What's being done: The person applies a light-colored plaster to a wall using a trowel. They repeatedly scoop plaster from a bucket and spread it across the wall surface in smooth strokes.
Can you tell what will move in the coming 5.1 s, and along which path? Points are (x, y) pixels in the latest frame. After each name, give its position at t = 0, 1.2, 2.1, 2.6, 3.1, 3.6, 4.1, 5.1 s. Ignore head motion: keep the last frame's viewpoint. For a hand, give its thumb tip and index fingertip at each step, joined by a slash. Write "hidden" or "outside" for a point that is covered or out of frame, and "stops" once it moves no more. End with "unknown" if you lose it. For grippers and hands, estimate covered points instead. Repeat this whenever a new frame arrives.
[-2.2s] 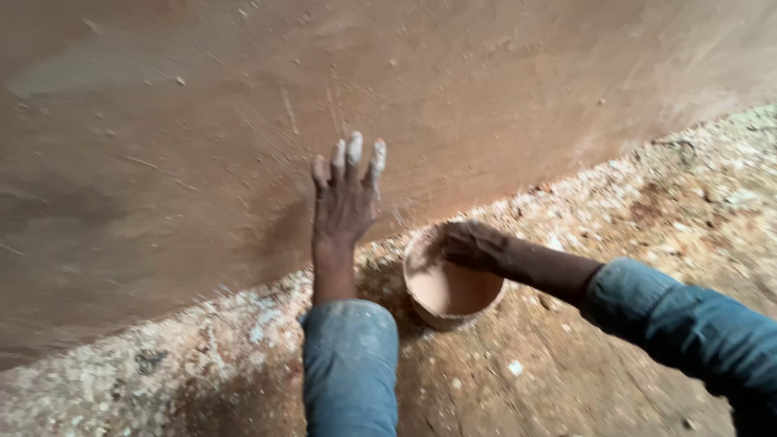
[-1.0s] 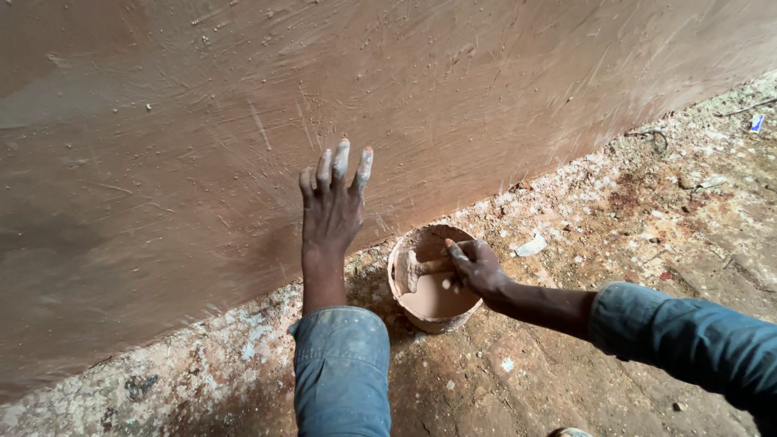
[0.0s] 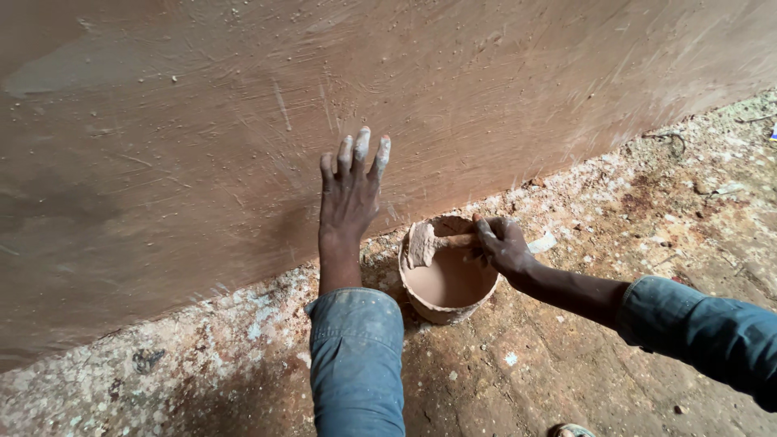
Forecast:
plaster-coated brush with wooden handle: (438, 243) (432, 246) (441, 248) (458, 269) (476, 255) (468, 246) (461, 239) (467, 244)
left hand: (363, 184)/(382, 138) (344, 183)/(377, 145) (357, 185)/(366, 182) (349, 193)/(356, 186) (343, 197)/(345, 190) (356, 206)/(339, 195) (356, 203)/(342, 186) (349, 202)/(332, 187)
right hand: (479, 220)/(469, 235) (450, 239)/(453, 241) (454, 245)/(460, 247) (470, 250)/(455, 253) (454, 228)/(450, 232) (403, 250)/(417, 236) (444, 252)/(434, 246) (479, 224)/(478, 224)

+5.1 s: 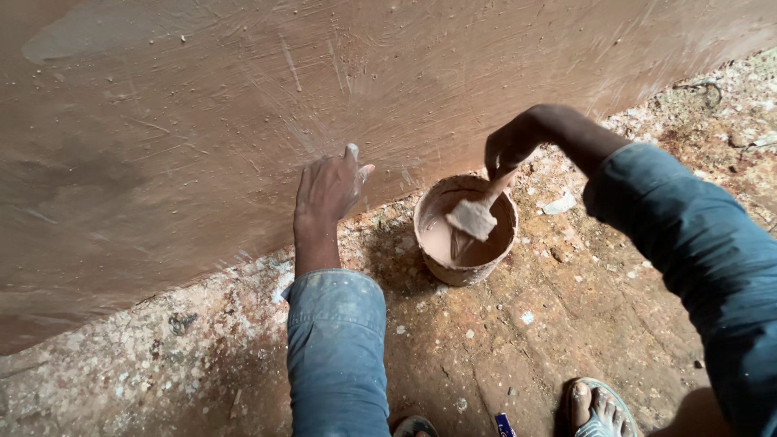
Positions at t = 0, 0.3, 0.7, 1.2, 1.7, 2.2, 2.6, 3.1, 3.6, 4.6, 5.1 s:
plaster-coated brush with wooden handle: (483, 206) (487, 164) (453, 135) (444, 85) (623, 3) (451, 101) (354, 201) (370, 128) (554, 19) (372, 142) (298, 188)
left hand: (363, 166)/(346, 153) (364, 159)/(343, 135) (355, 106)/(323, 72) (338, 106)/(311, 76) (386, 140)/(377, 144) (349, 134)/(338, 126) (334, 141)/(332, 151) (465, 85)/(460, 85) (449, 106)/(442, 105) (330, 110)/(333, 117) (367, 103)/(370, 119)
right hand: (495, 186)/(495, 186) (524, 141)/(513, 147) (487, 125)/(479, 138) (470, 88)/(467, 108) (620, 37)/(602, 49) (439, 125)/(450, 145) (343, 208)/(353, 212) (389, 143)/(396, 154) (558, 44)/(558, 64) (332, 193)/(340, 205) (320, 246)/(328, 250)

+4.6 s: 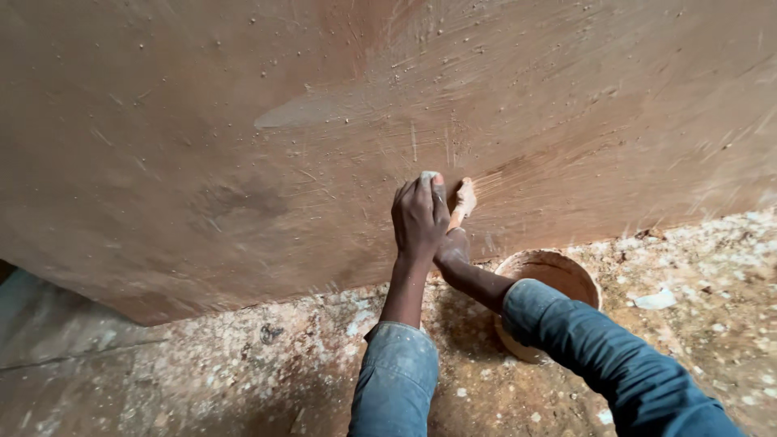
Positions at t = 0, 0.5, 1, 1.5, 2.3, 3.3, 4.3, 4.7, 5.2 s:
plaster-coated brush with wooden handle: (461, 206) (390, 236) (444, 203) (609, 131) (497, 204) (567, 174) (478, 216) (360, 252) (578, 151)
left hand: (435, 178)/(436, 183) (466, 176)/(465, 189) (545, 155)/(529, 177) (551, 138)/(545, 161) (476, 151)/(463, 172) (545, 153)/(530, 172) (488, 142)/(470, 168) (472, 140)/(458, 167) (525, 139)/(510, 163)
right hand: (417, 245)/(422, 258) (399, 290)/(405, 296) (453, 231)/(453, 231) (616, 158)/(610, 169) (492, 219)/(493, 232) (584, 197)/(573, 204) (465, 226)/(467, 240) (392, 264)/(398, 273) (594, 176)/(582, 183)

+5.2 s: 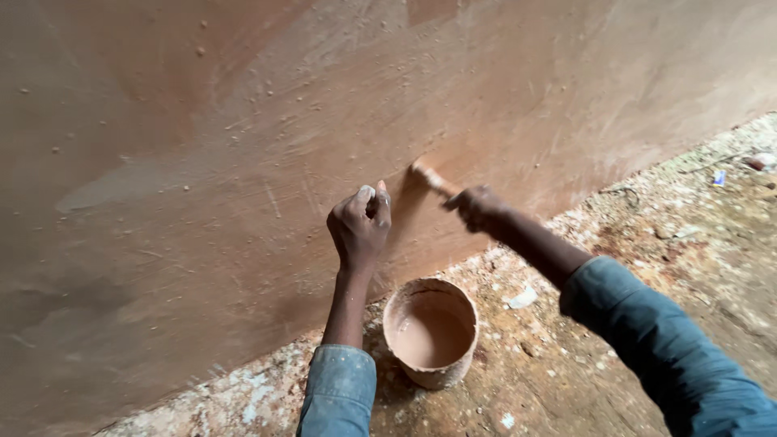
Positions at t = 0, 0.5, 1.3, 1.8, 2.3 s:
plaster-coated brush with wooden handle: (436, 182) (541, 154) (236, 327) (384, 187) (531, 110)
left hand: (380, 182)/(372, 207) (405, 196)/(392, 210) (258, 192)/(274, 195) (250, 194)/(271, 204) (295, 191)/(296, 191)
right hand: (453, 202)/(446, 210) (513, 166)/(511, 174) (259, 335)/(269, 339) (407, 204)/(402, 215) (514, 141)/(510, 146)

